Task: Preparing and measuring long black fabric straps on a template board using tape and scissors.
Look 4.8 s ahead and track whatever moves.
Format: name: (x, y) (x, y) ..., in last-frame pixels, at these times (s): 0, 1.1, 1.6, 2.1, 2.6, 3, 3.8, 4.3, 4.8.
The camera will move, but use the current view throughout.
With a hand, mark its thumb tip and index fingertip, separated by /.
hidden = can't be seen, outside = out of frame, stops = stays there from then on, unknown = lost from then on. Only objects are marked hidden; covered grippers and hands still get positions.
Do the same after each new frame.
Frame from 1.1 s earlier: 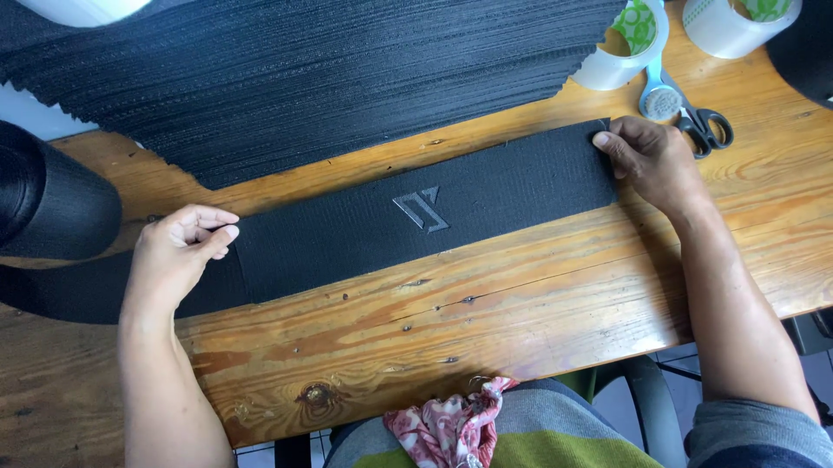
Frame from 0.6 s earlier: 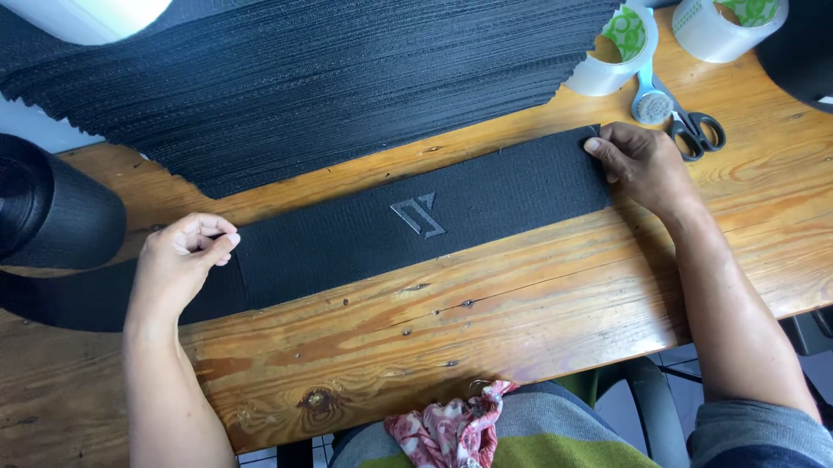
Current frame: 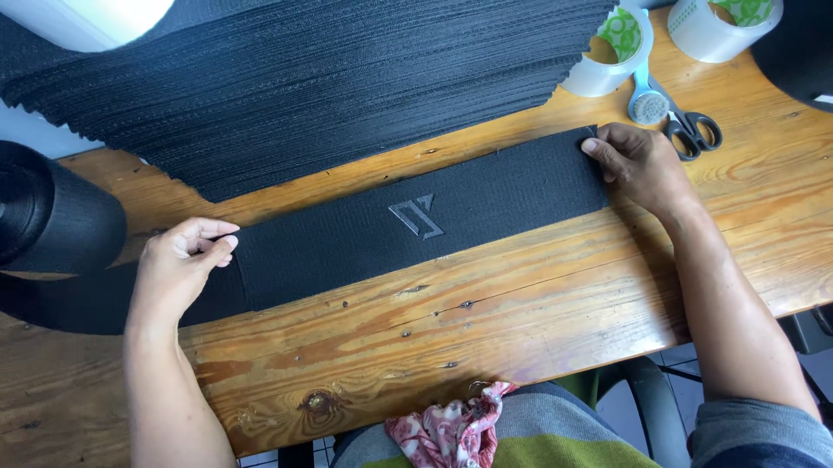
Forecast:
left hand: (231, 243)/(237, 230) (230, 243)/(237, 230) (233, 240)/(239, 232) (228, 240)/(239, 230) (232, 237)/(237, 227) (237, 228)/(239, 225) (248, 231)/(249, 225) (237, 232)/(241, 225) (227, 235)/(233, 227)

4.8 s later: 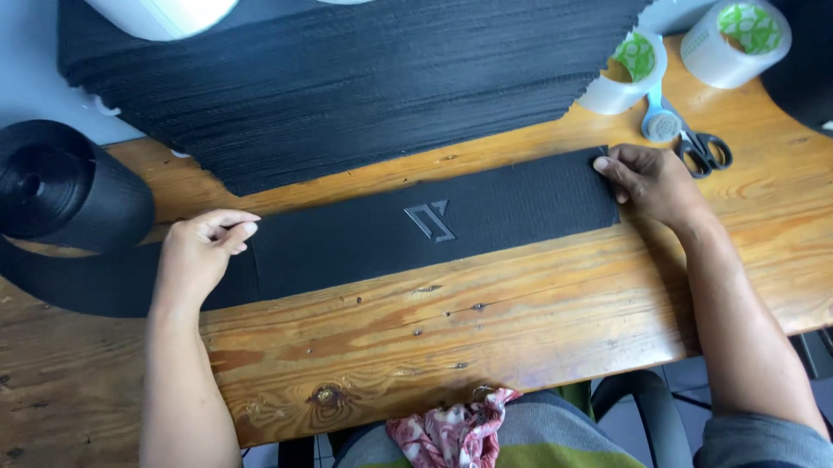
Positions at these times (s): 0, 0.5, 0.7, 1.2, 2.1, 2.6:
black fabric strap with logo: (429, 221) (417, 227) (412, 231) (411, 234) (392, 234) (390, 238)
left hand: (251, 227)/(257, 220) (240, 231)/(244, 224) (238, 231)/(241, 225) (236, 240)/(238, 235) (258, 225)/(256, 207) (422, 195)/(412, 189)
right hand: (596, 162)/(620, 184) (583, 168)/(601, 188) (579, 173)/(590, 191) (575, 173)/(589, 194) (553, 172)/(569, 191) (552, 166)/(575, 188)

